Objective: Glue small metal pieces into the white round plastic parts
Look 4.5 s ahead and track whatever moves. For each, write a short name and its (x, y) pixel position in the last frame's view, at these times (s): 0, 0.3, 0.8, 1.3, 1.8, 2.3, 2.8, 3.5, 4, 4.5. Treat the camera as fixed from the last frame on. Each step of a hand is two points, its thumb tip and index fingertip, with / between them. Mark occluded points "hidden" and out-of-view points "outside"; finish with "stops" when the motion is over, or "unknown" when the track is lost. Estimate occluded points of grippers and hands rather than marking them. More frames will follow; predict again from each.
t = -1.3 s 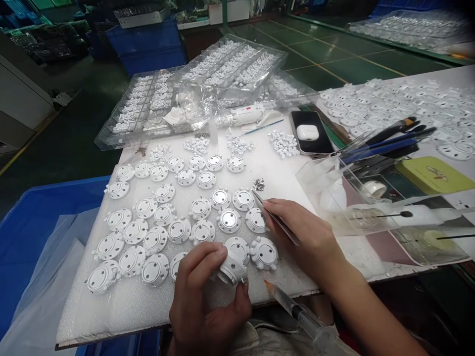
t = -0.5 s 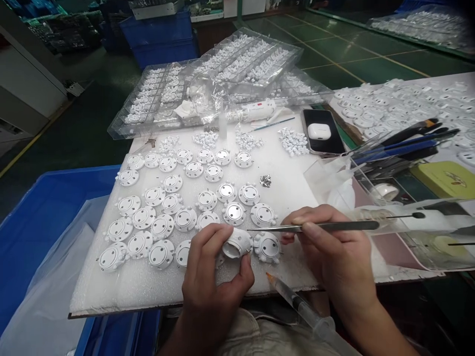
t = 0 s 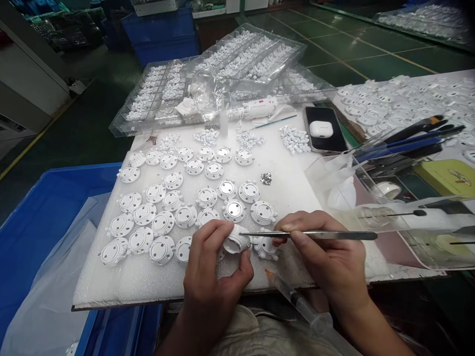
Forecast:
metal tweezers: (312, 234) (338, 236) (315, 243) (322, 262) (325, 230) (274, 223) (274, 223) (342, 236) (393, 282) (333, 220)
white round plastic part: (235, 239) (237, 239) (236, 239) (235, 238) (237, 240) (238, 244) (238, 245) (239, 244) (139, 169) hidden
left hand: (235, 245)/(232, 226) (236, 245)/(233, 227) (235, 245)/(235, 226) (235, 243)/(234, 225) (235, 246)/(233, 227) (238, 248)/(242, 233) (239, 249)/(242, 233) (241, 252)/(243, 235) (149, 175)/(140, 165) (182, 181)/(172, 172)
right hand: (290, 231)/(287, 229) (324, 232)/(317, 227) (289, 240)/(292, 236) (286, 258)/(290, 249) (300, 238)/(292, 232) (246, 239)/(251, 227) (246, 239)/(250, 227) (409, 316)/(331, 272) (391, 275)/(328, 220) (304, 208)/(309, 218)

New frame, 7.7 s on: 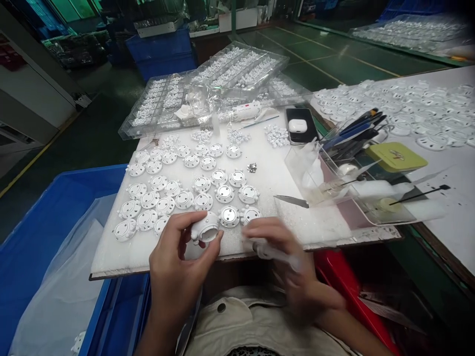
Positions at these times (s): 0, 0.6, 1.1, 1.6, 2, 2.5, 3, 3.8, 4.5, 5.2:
metal tweezers: (292, 201) (307, 192) (272, 186) (271, 186) (271, 186) (271, 186) (272, 187) (273, 187) (273, 186) (302, 185)
white round plastic part: (206, 228) (220, 222) (221, 222) (221, 222) (221, 221) (221, 221) stops
left hand: (215, 231)/(204, 215) (226, 223)/(218, 211) (224, 222)/(218, 209) (224, 222)/(218, 210) (224, 222)/(218, 209) (224, 221)/(218, 208) stops

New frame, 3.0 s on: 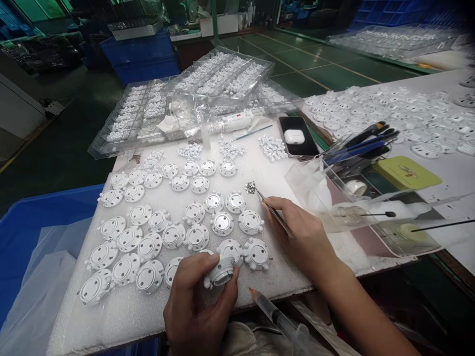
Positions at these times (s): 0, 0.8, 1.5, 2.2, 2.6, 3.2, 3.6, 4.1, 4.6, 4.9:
metal tweezers: (276, 215) (278, 215) (278, 215) (320, 225) (293, 252) (298, 265) (291, 295) (284, 289) (281, 287) (285, 293)
right hand: (270, 212)/(265, 204) (267, 212)/(265, 205) (268, 211)/(266, 204) (288, 221)/(286, 224) (270, 253)/(272, 264) (267, 263)/(270, 267) (272, 294)/(247, 280) (266, 303)/(239, 281) (267, 302)/(238, 278) (275, 308)/(241, 282)

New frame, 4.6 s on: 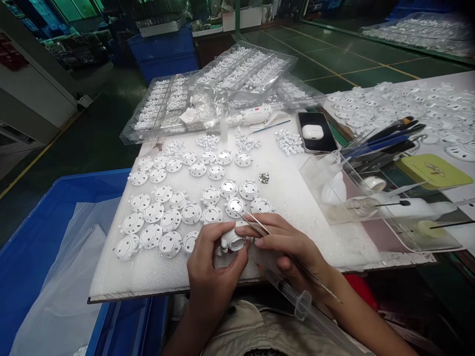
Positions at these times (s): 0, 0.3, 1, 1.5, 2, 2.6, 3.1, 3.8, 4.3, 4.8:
metal tweezers: (291, 255) (295, 259) (291, 249) (285, 258) (283, 265) (368, 251) (337, 231) (328, 222) (327, 225) (326, 226)
white round plastic part: (234, 239) (234, 239) (235, 240) (236, 244) (236, 251) (171, 186) (171, 174) hidden hidden hidden
left hand: (239, 239)/(235, 226) (239, 239)/(235, 226) (240, 238)/(235, 226) (238, 238)/(234, 225) (240, 241)/(233, 227) (185, 191)/(178, 175) (181, 171)/(174, 166) (208, 177)/(206, 165) (206, 179)/(207, 166) (167, 199)/(162, 187)
right hand: (276, 268)/(252, 245) (284, 271)/(255, 247) (290, 270)/(264, 248) (278, 269)/(252, 247) (279, 278)/(252, 255) (327, 232)/(326, 230) (317, 222)/(309, 219) (317, 225)/(315, 205) (320, 233)/(320, 206) (343, 272)/(362, 269)

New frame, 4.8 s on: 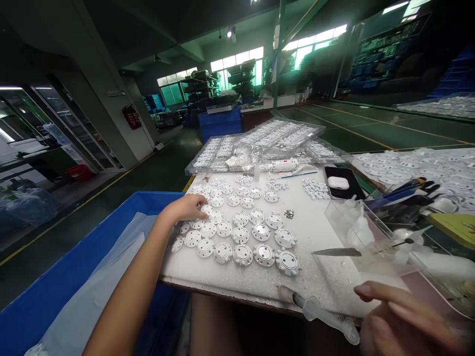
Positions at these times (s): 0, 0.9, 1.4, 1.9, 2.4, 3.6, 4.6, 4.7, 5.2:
metal tweezers: (338, 252) (338, 252) (338, 252) (338, 252) (338, 252) (327, 224) (295, 219) stops
glue syringe with orange tip: (315, 310) (388, 311) (367, 298) (367, 302) (374, 316) (314, 301) stops
white round plastic part: (206, 211) (271, 292) (272, 291) (272, 292) (272, 294) (249, 259) stops
left hand: (207, 215)/(205, 207) (268, 303)/(273, 280) (267, 302)/(272, 280) (268, 302)/(272, 280) (267, 302)/(273, 281) (255, 272)/(243, 251) stops
right hand: (362, 308)/(378, 303) outside/(396, 335) (445, 296)/(369, 318) (444, 301)/(368, 320) outside/(367, 333) (312, 222)/(309, 215) (290, 218)/(287, 216) stops

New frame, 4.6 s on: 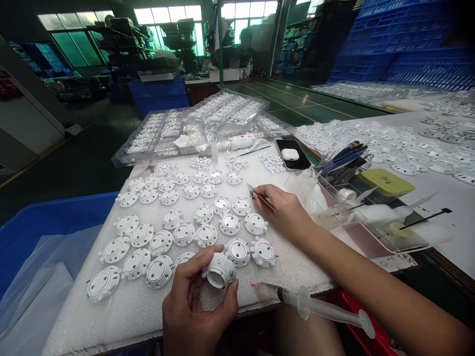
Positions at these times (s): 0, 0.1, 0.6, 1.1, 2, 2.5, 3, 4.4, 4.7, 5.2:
metal tweezers: (261, 198) (261, 198) (261, 200) (260, 200) (259, 201) (260, 200) (270, 214) (261, 235) stops
white round plastic part: (220, 270) (219, 270) (220, 270) (219, 270) (218, 269) (218, 269) (219, 258) (232, 264) stops
left hand: (228, 276)/(211, 257) (228, 277)/(212, 258) (228, 277)/(210, 258) (228, 278)/(211, 257) (229, 276)/(211, 257) (228, 276)/(211, 256) (227, 264)/(213, 247) (234, 266)/(227, 251) stops
right hand: (257, 198)/(254, 196) (256, 198)/(253, 196) (257, 199)/(253, 199) (257, 199)/(253, 201) (259, 200)/(254, 204) (256, 200)/(253, 203) (257, 213)/(268, 217) (236, 257)/(239, 241) stops

